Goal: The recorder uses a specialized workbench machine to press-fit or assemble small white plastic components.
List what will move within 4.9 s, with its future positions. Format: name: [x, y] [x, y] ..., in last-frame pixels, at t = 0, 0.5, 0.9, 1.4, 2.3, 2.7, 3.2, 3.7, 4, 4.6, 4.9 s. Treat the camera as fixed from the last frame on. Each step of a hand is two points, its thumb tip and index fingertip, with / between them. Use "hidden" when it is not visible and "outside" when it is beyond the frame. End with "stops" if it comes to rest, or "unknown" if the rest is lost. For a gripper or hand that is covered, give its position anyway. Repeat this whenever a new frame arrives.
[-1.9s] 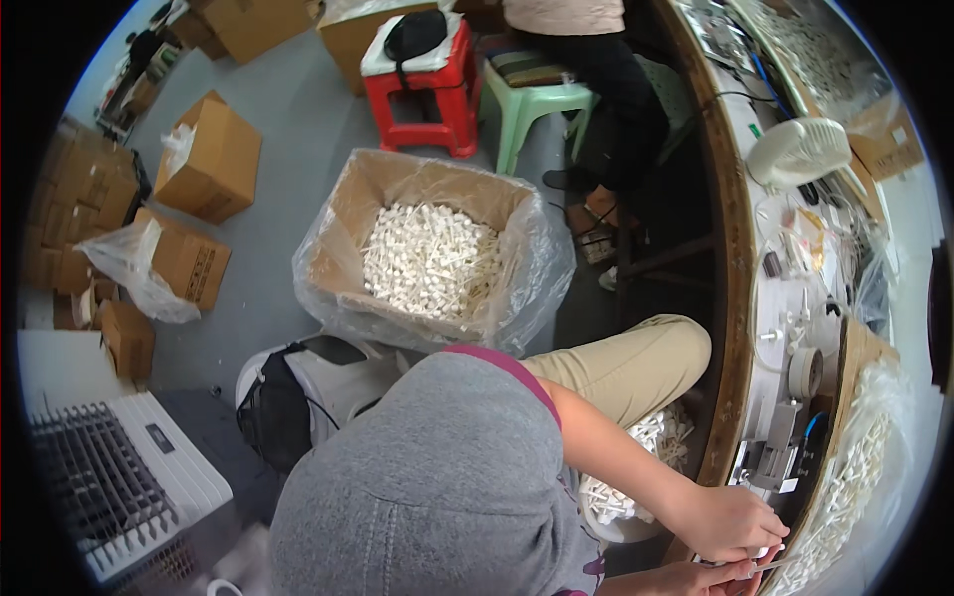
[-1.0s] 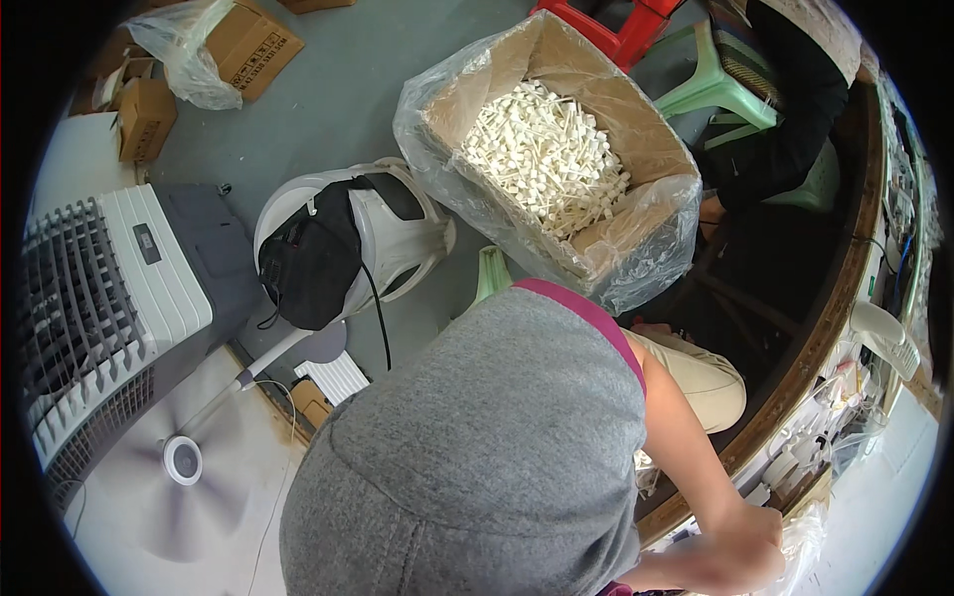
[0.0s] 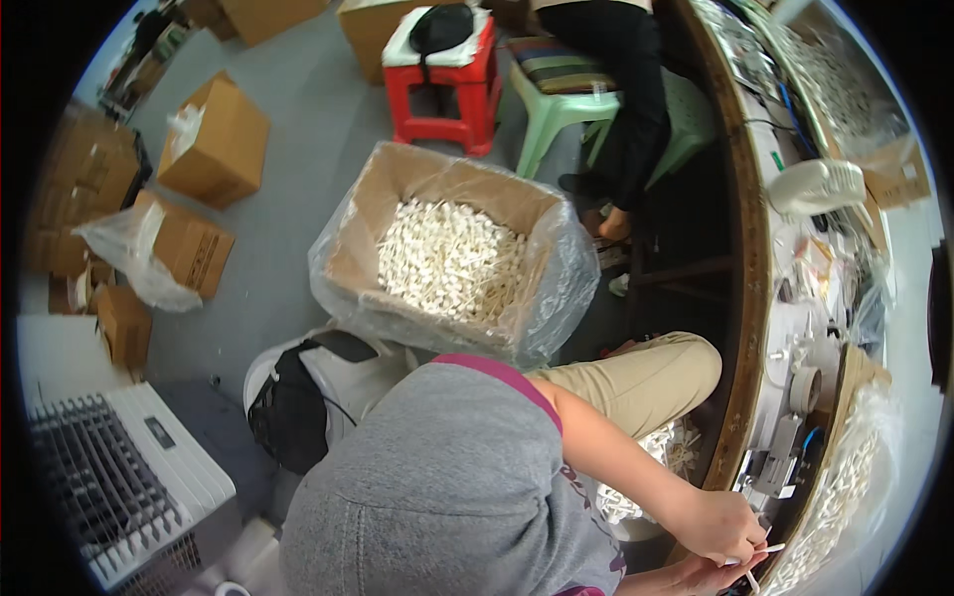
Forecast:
white plastic stem cap: [757, 553] [748, 529] [745, 520] [750, 515] hidden hidden hidden hidden hidden hidden hidden
white plastic stem cap: [751, 581] [711, 581] [698, 588] [703, 586] [750, 515] [751, 514] hidden hidden hidden hidden hidden
white plastic stem cap: hidden hidden hidden hidden hidden hidden [819, 524] [749, 528] [750, 513] [741, 521] hidden
white plastic stem cap: hidden hidden hidden hidden hidden hidden hidden [737, 566] [739, 576] [736, 534] [755, 517]
left hand: [723, 565]/[731, 554] [714, 535]/[729, 535] [715, 521]/[729, 524] [718, 516]/[729, 518] [719, 518]/[731, 520] [718, 517]/[731, 518] [724, 536]/[747, 529] [731, 527]/[748, 535] [719, 518]/[730, 520] [796, 532]/[807, 527] [816, 513]/[824, 508]
right hand: [764, 549]/[769, 532] [710, 587]/[719, 567] [695, 595]/[699, 581] [700, 590]/[702, 577] [707, 554]/[709, 548] [778, 558]/[784, 557] [803, 539]/[813, 535] [734, 560]/[757, 557] [735, 564]/[755, 568] [714, 538]/[730, 542] [719, 529]/[729, 529]

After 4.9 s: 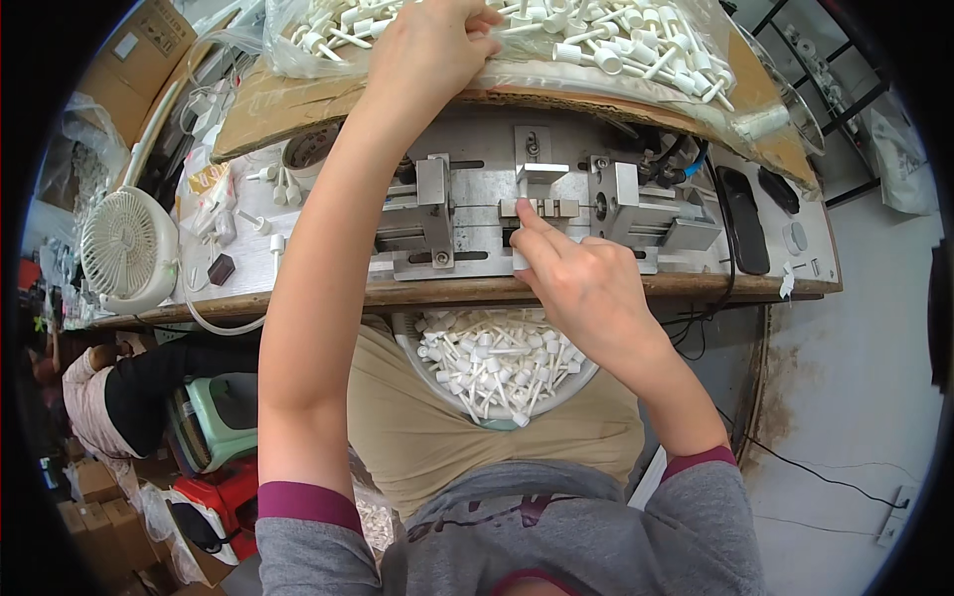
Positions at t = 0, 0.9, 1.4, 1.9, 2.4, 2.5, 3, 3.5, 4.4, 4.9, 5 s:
white plastic stem cap: hidden [525, 202] [524, 192] [530, 292] hidden hidden hidden hidden hidden hidden hidden
white plastic stem cap: hidden hidden hidden [579, 149] [520, 255] [531, 244] [520, 194] hidden hidden hidden hidden
white plastic stem cap: hidden hidden hidden [698, 125] [667, 245] [668, 249] [641, 255] [584, 310] [494, 293] [491, 217] [491, 205]
white plastic stem cap: hidden hidden hidden [684, 102] [643, 226] [648, 231] hidden hidden hidden [670, 242] [680, 265]
left hand: [500, 34]/[490, 15] [529, 282]/[531, 257] [524, 275]/[526, 248] [564, 307]/[535, 204] [544, 297]/[534, 241] [543, 296]/[544, 245] [525, 271]/[529, 243] [601, 325]/[590, 298] [546, 331]/[526, 307] [507, 291]/[503, 265] [512, 282]/[511, 259]
right hand: [548, 269]/[544, 254] [615, 44]/[606, 31] [594, 19]/outside [617, 110]/[612, 86] [621, 236]/[618, 219] [623, 241]/[621, 224] [614, 246]/[611, 220] [579, 270]/[592, 226] [575, 262]/[575, 220] [683, 279]/[664, 262] [673, 296]/[666, 250]

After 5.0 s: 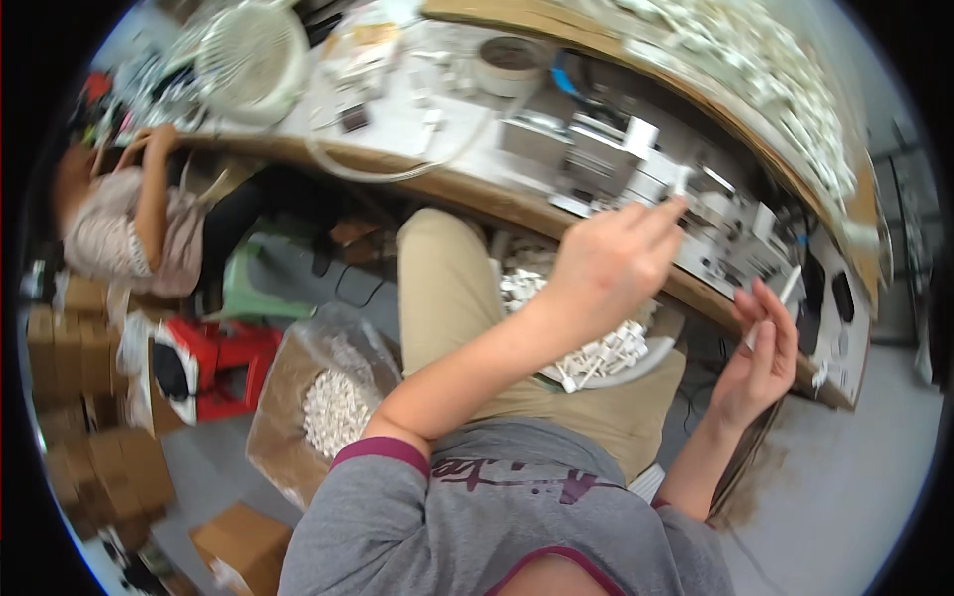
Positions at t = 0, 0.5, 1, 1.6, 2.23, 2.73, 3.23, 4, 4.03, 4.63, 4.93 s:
white plastic stem cap: [681, 186] [686, 195] [688, 219] hidden hidden hidden hidden hidden hidden hidden hidden
white plastic stem cap: [777, 305] [774, 310] [738, 274] [683, 191] hidden hidden hidden hidden hidden hidden hidden
white plastic stem cap: hidden hidden hidden hidden [693, 212] [683, 192] [692, 230] hidden hidden hidden hidden
white plastic stem cap: hidden hidden hidden hidden hidden hidden [763, 165] [666, 222] [666, 220] [679, 200] [680, 197]
white plastic stem cap: hidden hidden hidden hidden hidden hidden [822, 229] [790, 300] [787, 300] [767, 316] [759, 304]
white plastic stem cap: hidden hidden hidden hidden hidden hidden [822, 199] [799, 313] [797, 314] [772, 314] [771, 321]
left hand: [659, 254]/[669, 235] [654, 256]/[667, 236] [711, 188]/[723, 160] [738, 77]/[732, 60] [664, 248]/[686, 225] [654, 256]/[667, 236] [719, 267]/[740, 206] [666, 275]/[686, 229] [665, 273]/[685, 229] [654, 261]/[669, 238] [657, 259]/[670, 235]
right hand: [765, 325]/[770, 290] [722, 318]/[773, 275] [701, 305]/[724, 286] [665, 254]/[678, 250] [826, 167]/[825, 131] [790, 101]/[799, 80] [785, 173]/[786, 169] [782, 270]/[767, 270] [778, 269]/[760, 270] [775, 290]/[736, 304] [777, 294]/[726, 313]

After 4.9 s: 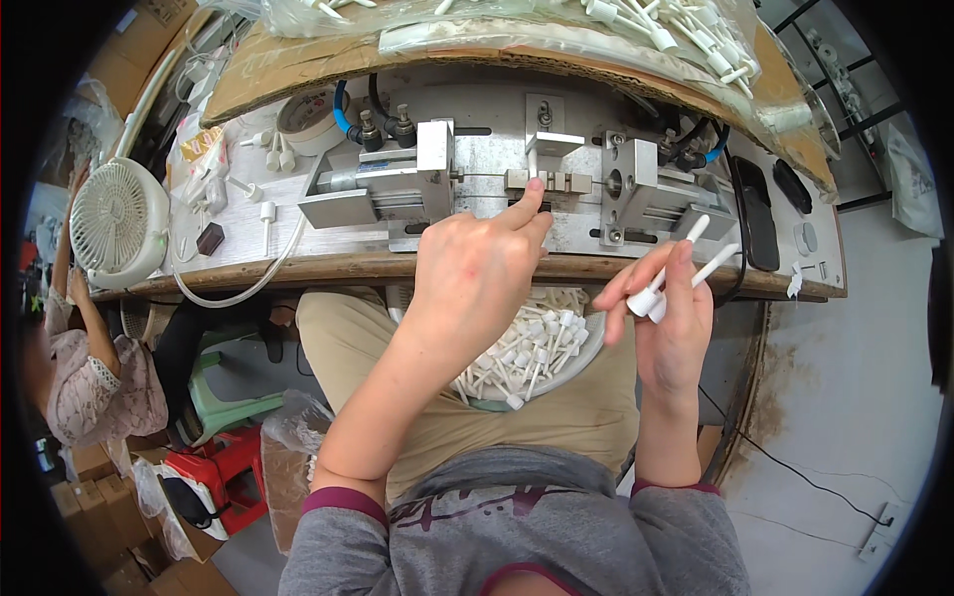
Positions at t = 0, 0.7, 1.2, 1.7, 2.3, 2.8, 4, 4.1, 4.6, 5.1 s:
white plastic stem cap: [666, 268] [532, 179] [532, 195] hidden hidden hidden hidden hidden hidden hidden
white plastic stem cap: [693, 280] [669, 263] [649, 289] [533, 179] [535, 204] hidden hidden hidden hidden hidden
round basin of white parts: [514, 347] [514, 347] [514, 347] [514, 347] [514, 347] [505, 332] [500, 336] [500, 334] [502, 336] [508, 348]
left hand: [532, 255]/[536, 222] [528, 261]/[536, 228] [568, 307]/[584, 261] [530, 259]/[534, 229] [490, 292]/[486, 264] [414, 330]/[413, 309] [481, 395]/[481, 389] [483, 394]/[482, 389] [513, 413]/[520, 388] [540, 396]/[559, 366]
right hand: [693, 240]/[631, 290] [654, 236]/[619, 263] [668, 255]/[615, 281] [628, 252]/[588, 262] [525, 392]/[519, 366] [478, 390]/[460, 368] [527, 352]/[506, 327] [532, 348]/[510, 322] [634, 12]/outside outside

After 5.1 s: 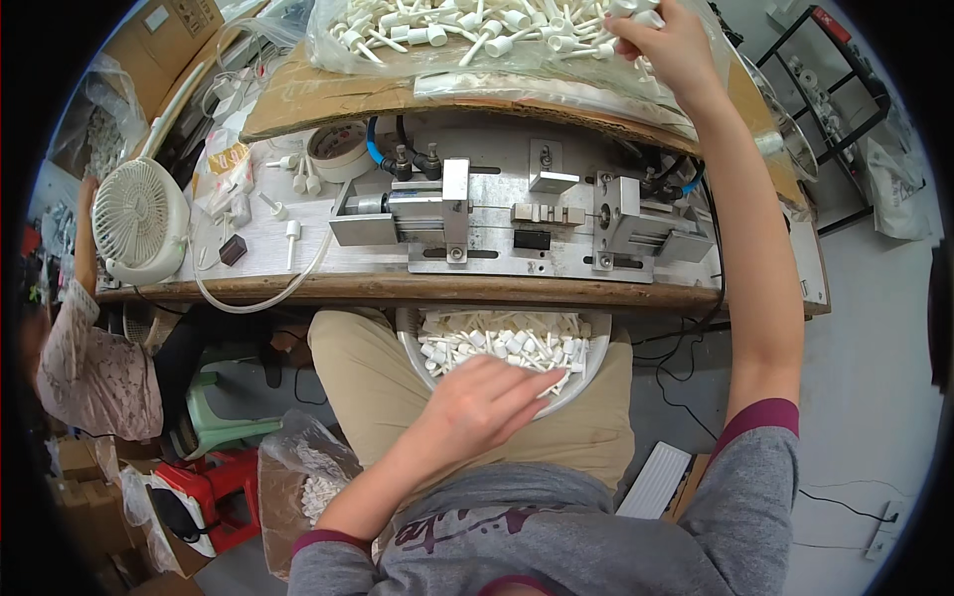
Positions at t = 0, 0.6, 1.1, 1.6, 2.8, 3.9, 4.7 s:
white plastic stem cap: hidden [577, 212] [633, 254] [586, 282] [522, 267] hidden hidden
white plastic stem cap: hidden [608, 236] [608, 241] [607, 246] [558, 246] hidden hidden
white plastic stem cap: hidden hidden hidden hidden hidden [540, 226] [535, 196]
left hand: [541, 404]/[558, 375] [544, 277]/[548, 225] [533, 276]/[537, 249] [589, 330]/[591, 281] [497, 82]/[488, 55] [541, 282]/[545, 249] [533, 281]/[538, 249]
right hand: [614, 23]/[615, 4] [593, 242]/[592, 213] [619, 250]/[633, 233] [586, 292]/[587, 252] [559, 292]/[565, 265] [581, 36]/[578, 18] outside

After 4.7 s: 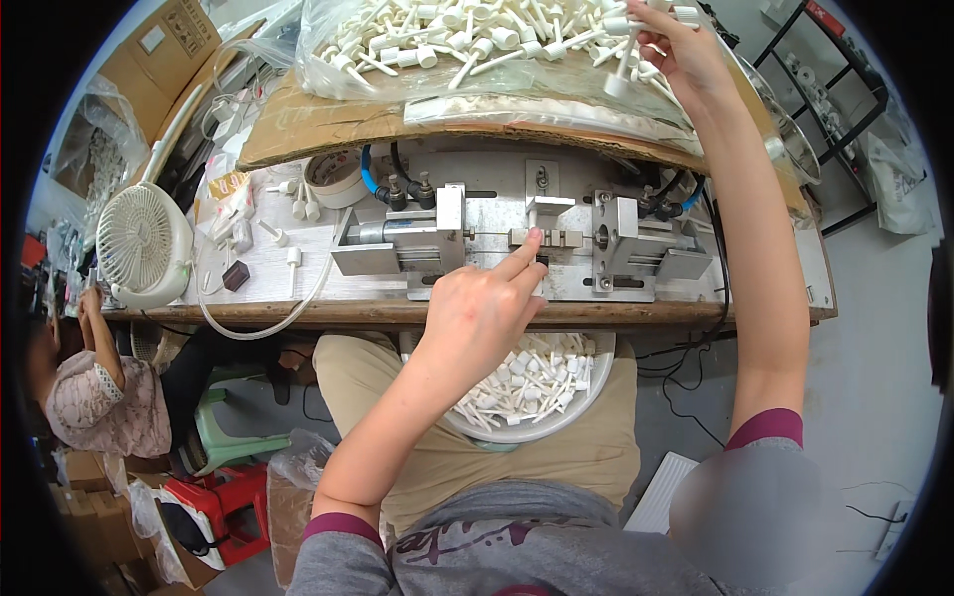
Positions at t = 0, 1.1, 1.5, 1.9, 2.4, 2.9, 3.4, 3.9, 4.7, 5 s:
white plastic stem cap: [622, 69] [535, 275] [534, 229] [533, 245] hidden hidden hidden hidden hidden hidden
white plastic stem cap: hidden [623, 188] [637, 272] [582, 310] [528, 243] [533, 233] [527, 274] hidden hidden hidden
white plastic stem cap: hidden [671, 191] [654, 266] [647, 283] [637, 303] [661, 282] [592, 352] [531, 239] [533, 232] [526, 263]
white plastic stem cap: hidden [656, 173] [653, 215] [615, 256] [633, 252] [624, 280] [634, 292] [651, 275] [631, 305] [574, 311]
white plastic stem cap: hidden [690, 203] [672, 297] [613, 316] [659, 311] [677, 289] [626, 325] [668, 286] [648, 322] [611, 325]
left hand: [533, 306]/[536, 274] [541, 327]/[542, 290] [535, 300]/[541, 272] [584, 358]/[579, 301] [536, 309]/[542, 285] [534, 303]/[539, 275] [566, 392]/[588, 354] [527, 307]/[532, 289] [545, 310]/[548, 274] [573, 358]/[577, 304]
right hand: [632, 4]/[636, 5] [643, 187]/[633, 171] [635, 261]/[636, 229] [600, 311]/[588, 267] [622, 294]/[646, 277] [653, 279]/[656, 263] [647, 277]/[623, 273] [631, 282]/[641, 265] [615, 312]/[628, 289] [586, 331]/[591, 294]

